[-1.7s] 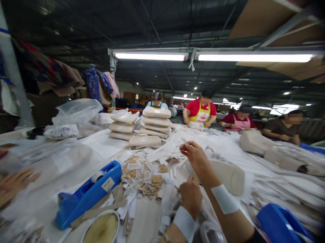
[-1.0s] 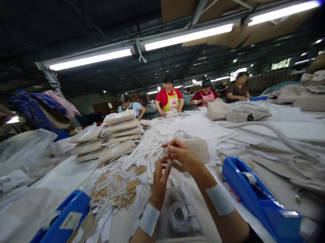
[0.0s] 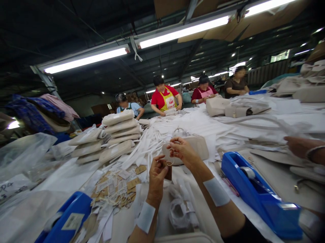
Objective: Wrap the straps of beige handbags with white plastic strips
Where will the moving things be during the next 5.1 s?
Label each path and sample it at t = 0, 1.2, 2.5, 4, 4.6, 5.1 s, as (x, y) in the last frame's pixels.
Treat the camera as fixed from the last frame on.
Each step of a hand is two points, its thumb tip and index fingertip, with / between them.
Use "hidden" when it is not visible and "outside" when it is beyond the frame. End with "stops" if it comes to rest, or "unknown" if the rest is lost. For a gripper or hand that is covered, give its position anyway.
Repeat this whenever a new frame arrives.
brown and white hang tag with string: (168, 171) (168, 161) (174, 172) (164, 174) (168, 177) (168, 176)
left hand: (169, 167)/(164, 157) (167, 166)/(163, 159) (158, 162)/(157, 165) (156, 168)/(157, 167) (163, 181)/(166, 178) (164, 182)/(163, 178)

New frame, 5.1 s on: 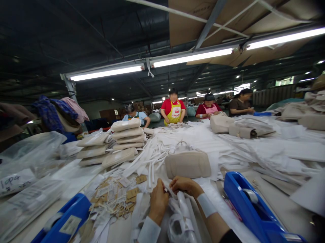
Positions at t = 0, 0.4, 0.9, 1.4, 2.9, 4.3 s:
brown and white hang tag with string: (170, 189) (173, 188) (173, 183) (169, 178) (172, 183) (179, 188)
left hand: (165, 195)/(165, 190) (166, 189)/(164, 184) (164, 179)/(159, 178) (158, 176)/(152, 176) (168, 181)/(170, 182) (165, 180)/(166, 183)
right hand: (166, 189)/(173, 193) (170, 180)/(170, 182) (177, 184)/(170, 175) (172, 177)/(173, 179) (173, 181)/(172, 181) (184, 199)/(182, 202)

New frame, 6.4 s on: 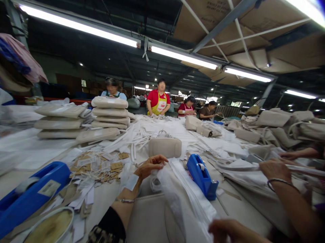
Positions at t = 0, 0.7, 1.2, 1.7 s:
white plastic strip: (185, 199) (172, 168) (209, 182) (176, 167)
left hand: (163, 168)/(166, 162) (162, 161)/(162, 159) (153, 165)/(151, 170) (156, 166)/(155, 168)
right hand: (208, 227)/(205, 217) (171, 170)/(171, 174) (209, 178)/(206, 175) (180, 183)/(175, 179)

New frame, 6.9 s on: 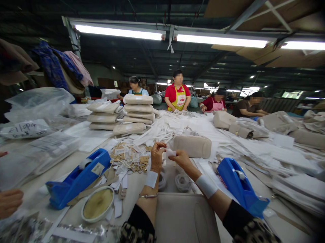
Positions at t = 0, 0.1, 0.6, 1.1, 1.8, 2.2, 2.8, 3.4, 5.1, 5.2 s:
white plastic strip: (170, 153) (170, 153) (169, 171) (173, 182) (170, 186) (171, 195) (170, 203) (169, 203) outside outside
left hand: (164, 151)/(164, 148) (162, 152)/(162, 148) (169, 161)/(172, 157) (171, 167)/(177, 167) (172, 167)/(177, 167) (174, 170)/(178, 168) (172, 172)/(177, 168) (171, 172)/(175, 167) (173, 225)/(181, 208) (174, 229)/(180, 208)

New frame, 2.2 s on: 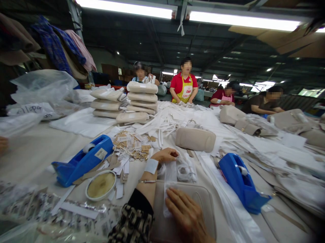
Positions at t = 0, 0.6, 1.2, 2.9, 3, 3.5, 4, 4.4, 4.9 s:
white plastic strip: (170, 184) (168, 191) (168, 190) outside outside outside (174, 218) (170, 200) (170, 193)
beige handbag with coiled straps: (183, 211) (183, 211) (183, 211) (183, 211) (183, 211) (183, 211) (170, 208) (163, 205) (166, 201)
left hand: (175, 160)/(179, 158) (173, 163)/(177, 158) (171, 162)/(176, 157) (171, 211)/(179, 196) (172, 214)/(179, 196) (174, 222)/(179, 195) (173, 220)/(179, 195) (166, 206)/(174, 207) (166, 204)/(170, 177)
right hand: (175, 207)/(165, 202) (175, 216)/(164, 209) (173, 221)/(164, 211) outside outside unknown

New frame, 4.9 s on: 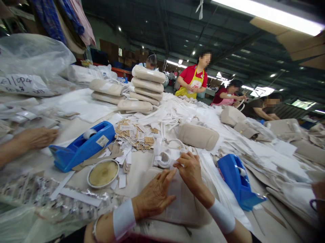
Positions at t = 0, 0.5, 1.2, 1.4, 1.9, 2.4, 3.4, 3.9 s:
beige handbag with coiled straps: (176, 197) (179, 196) (178, 197) (177, 196) (178, 196) (177, 196) (179, 196) (183, 197)
left hand: (171, 197)/(177, 172) (171, 203)/(180, 180) (169, 204)/(177, 183) (170, 203)/(177, 184) (174, 202)/(178, 192) (170, 200)/(183, 186) (170, 202)/(184, 184) (169, 199)/(182, 186)
right hand: (176, 162)/(177, 168) (175, 164)/(176, 169) (176, 164)/(176, 168) (176, 164)/(176, 168) (176, 165)/(175, 166) (176, 165)/(176, 166) (179, 175)/(171, 166) (230, 169)/(222, 160)

